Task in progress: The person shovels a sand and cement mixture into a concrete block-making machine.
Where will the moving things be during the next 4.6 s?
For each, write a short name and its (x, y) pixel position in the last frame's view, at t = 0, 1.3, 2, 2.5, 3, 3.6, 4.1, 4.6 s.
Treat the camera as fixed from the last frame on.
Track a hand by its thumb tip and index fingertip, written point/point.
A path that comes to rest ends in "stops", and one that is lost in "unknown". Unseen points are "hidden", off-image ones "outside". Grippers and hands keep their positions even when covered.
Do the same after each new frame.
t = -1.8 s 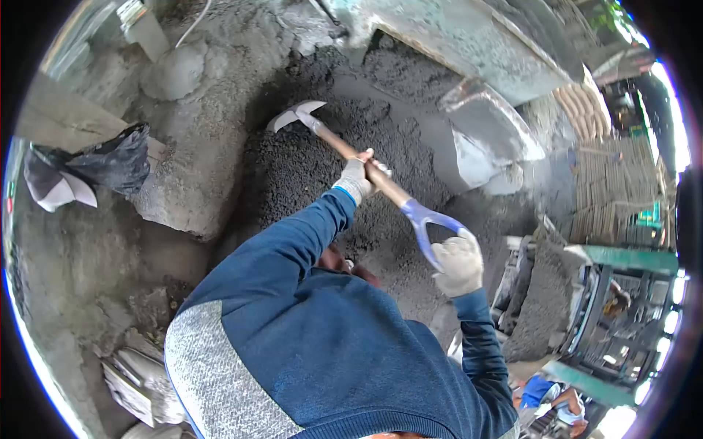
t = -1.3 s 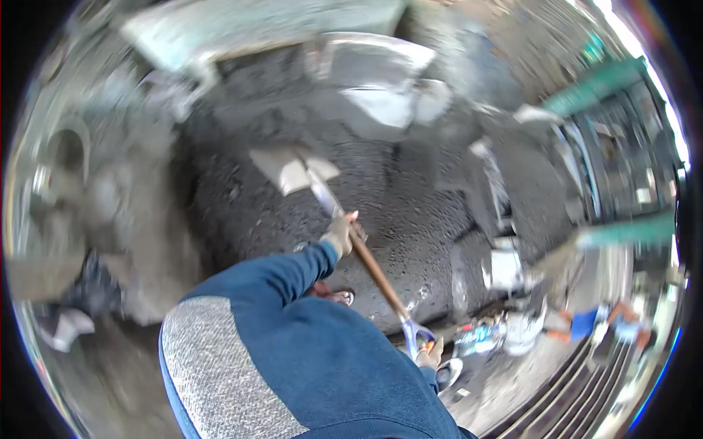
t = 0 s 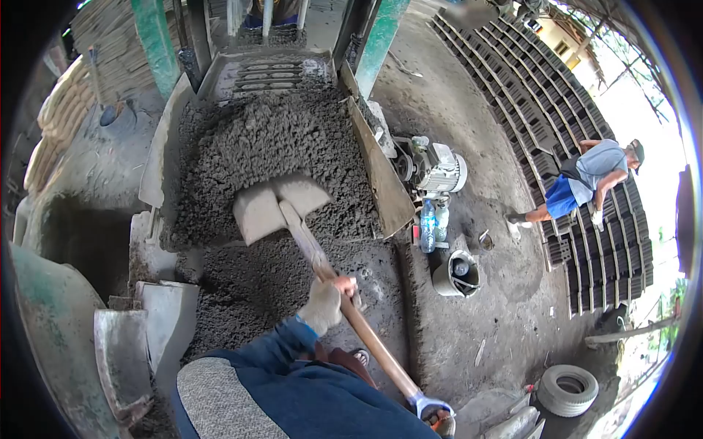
shovel with wooden shaft and blue D-handle: (338, 294) (389, 372) (342, 258) (449, 333) (427, 430) (353, 226) (333, 385) outside
left hand: (352, 279)/(346, 288) (419, 384)/(414, 389) (334, 178)/(332, 179) (420, 273)/(437, 295) (327, 363)/(426, 355) (316, 169)/(314, 179) (292, 381)/(299, 385) outside
right hand: (434, 403)/(430, 408) outside (391, 385)/(385, 378) (562, 422)/(568, 410) unknown

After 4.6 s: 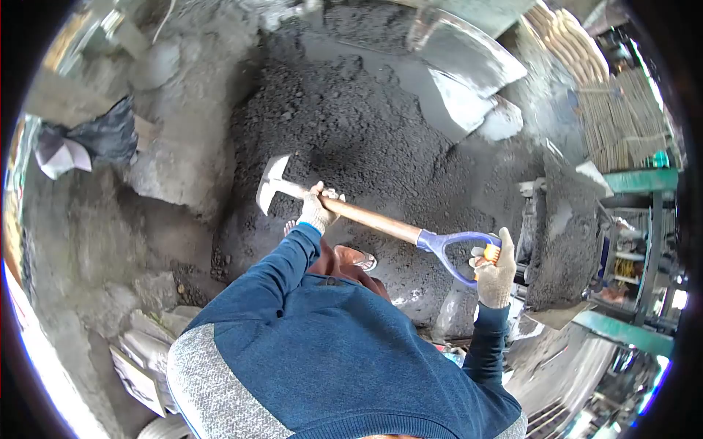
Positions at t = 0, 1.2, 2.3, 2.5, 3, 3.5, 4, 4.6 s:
shovel with wooden shaft and blue D-handle: (357, 215) (277, 159) (325, 276) (306, 265) (234, 295) (215, 293) (181, 318) (209, 253)
left hand: (321, 183)/(321, 192) (293, 148)/(292, 154) (316, 255)/(324, 262) (223, 301)/(244, 298) (190, 331)/(191, 330) (176, 330)/(178, 329) (152, 363)/(155, 363) (147, 311)/(160, 312)
right hand: (479, 258)/(503, 229) (342, 274)/(358, 256) (321, 247)/(322, 248) (306, 243)/(308, 243) (254, 267)/(260, 270) (233, 267)/(243, 270) (193, 300)/(201, 302) (242, 206)/(248, 207)

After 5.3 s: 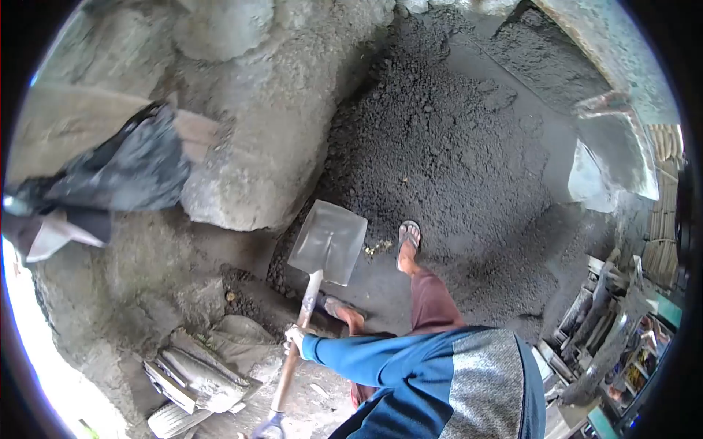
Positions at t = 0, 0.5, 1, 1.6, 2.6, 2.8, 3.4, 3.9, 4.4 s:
shovel with wooden shaft and blue D-handle: (305, 313) (385, 227) (540, 284) (617, 360) (372, 243) (387, 253) (607, 298) (609, 355) (498, 364)
left hand: (249, 421)/(256, 420) (293, 289)/(301, 303) (420, 253)/(417, 273) (541, 404)/(542, 388) (288, 284)/(292, 295) (292, 302)/(296, 313) (569, 262)/(552, 273) (550, 358)/(561, 347) (375, 351)/(390, 340)
right hand: (289, 329)/(288, 333) (390, 201)/(387, 204) (558, 268)/(554, 268) (641, 338)/(637, 333) (381, 217)/(379, 220) (389, 232)/(388, 235) (619, 284)/(617, 281) (619, 348)/(620, 345) (508, 347)/(507, 348)

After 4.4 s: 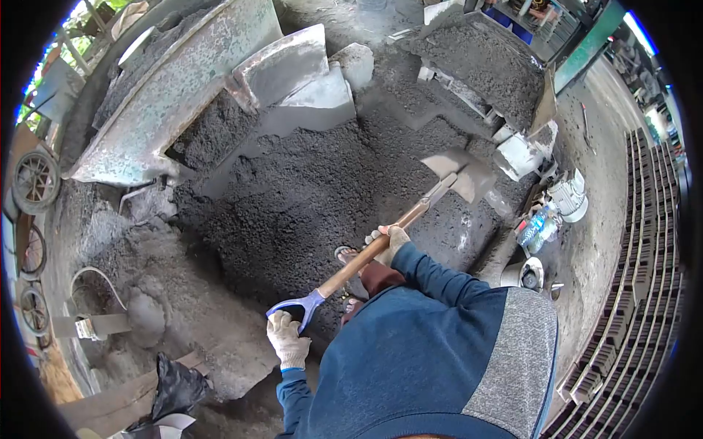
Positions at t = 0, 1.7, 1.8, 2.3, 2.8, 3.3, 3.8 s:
shovel with wooden shaft and blue D-handle: (384, 241) (436, 101) (435, 100) (473, 138) (470, 138) (481, 152) (415, 104)
left hand: (307, 336)/(299, 325) (435, 93)/(435, 96) (436, 88)/(436, 91) (482, 146)/(477, 149) (465, 104)/(464, 105) (491, 164)/(489, 168) (422, 118)/(422, 123)
right hand: (379, 226)/(380, 227) (452, 130)/(457, 126) (447, 119)/(451, 117) (505, 175)/(506, 174) (484, 138)/(483, 139) (521, 182)/(521, 181) (451, 119)/(453, 121)

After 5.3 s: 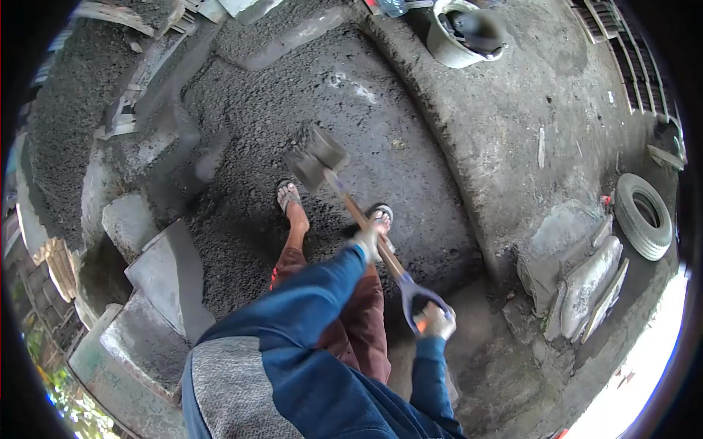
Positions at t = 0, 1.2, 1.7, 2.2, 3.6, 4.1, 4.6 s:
shovel with wooden shaft and blue D-handle: (362, 222) (285, 162) (340, 221) (374, 271) (136, 335) (258, 324) (186, 365)
left hand: (384, 227)/(382, 230) (281, 169)/(286, 182) (355, 215)/(352, 216) (411, 290)/(409, 290) (57, 316)/(76, 318) (264, 403)/(268, 399) (104, 332)/(129, 322)
right hand: (430, 304)/(437, 301) (336, 221)/(339, 215) (415, 298)/(418, 297) (477, 345)/(479, 340) (387, 353)/(386, 342) (447, 323)/(443, 317) (456, 392)/(446, 389)

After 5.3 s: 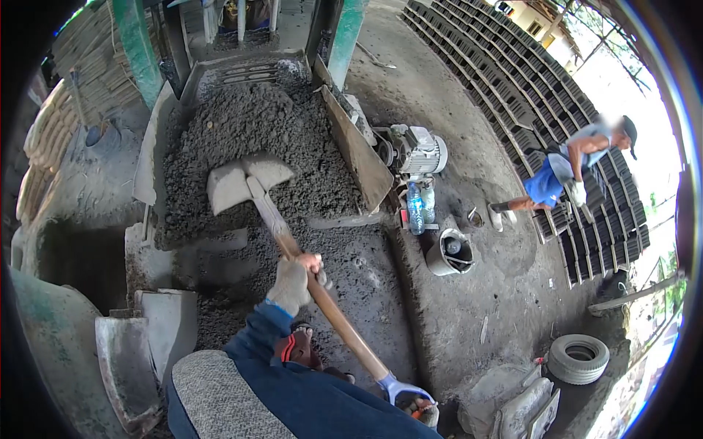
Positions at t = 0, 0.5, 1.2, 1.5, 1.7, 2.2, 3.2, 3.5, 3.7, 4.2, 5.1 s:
shovel with wooden shaft and blue D-handle: (308, 280) (299, 241) (396, 358) (391, 358) (374, 331) (377, 300) (397, 314) (438, 366) (431, 382) (323, 228) (347, 385)
left hand: (317, 255)/(311, 265) (277, 157)/(271, 166) (410, 355)/(404, 357) (415, 380)/(410, 374) (392, 339)/(388, 336) (371, 255)/(371, 266) (359, 218)/(358, 225) (406, 310)/(445, 315) (330, 332)/(409, 325) (265, 162)/(272, 168) (357, 391)/(355, 392)
right hand: (421, 400)/(416, 406) (392, 357)/(381, 350) outside outside/(443, 438) (433, 419)/(428, 421) (443, 384)/(445, 380) (483, 410)/(480, 403) unknown

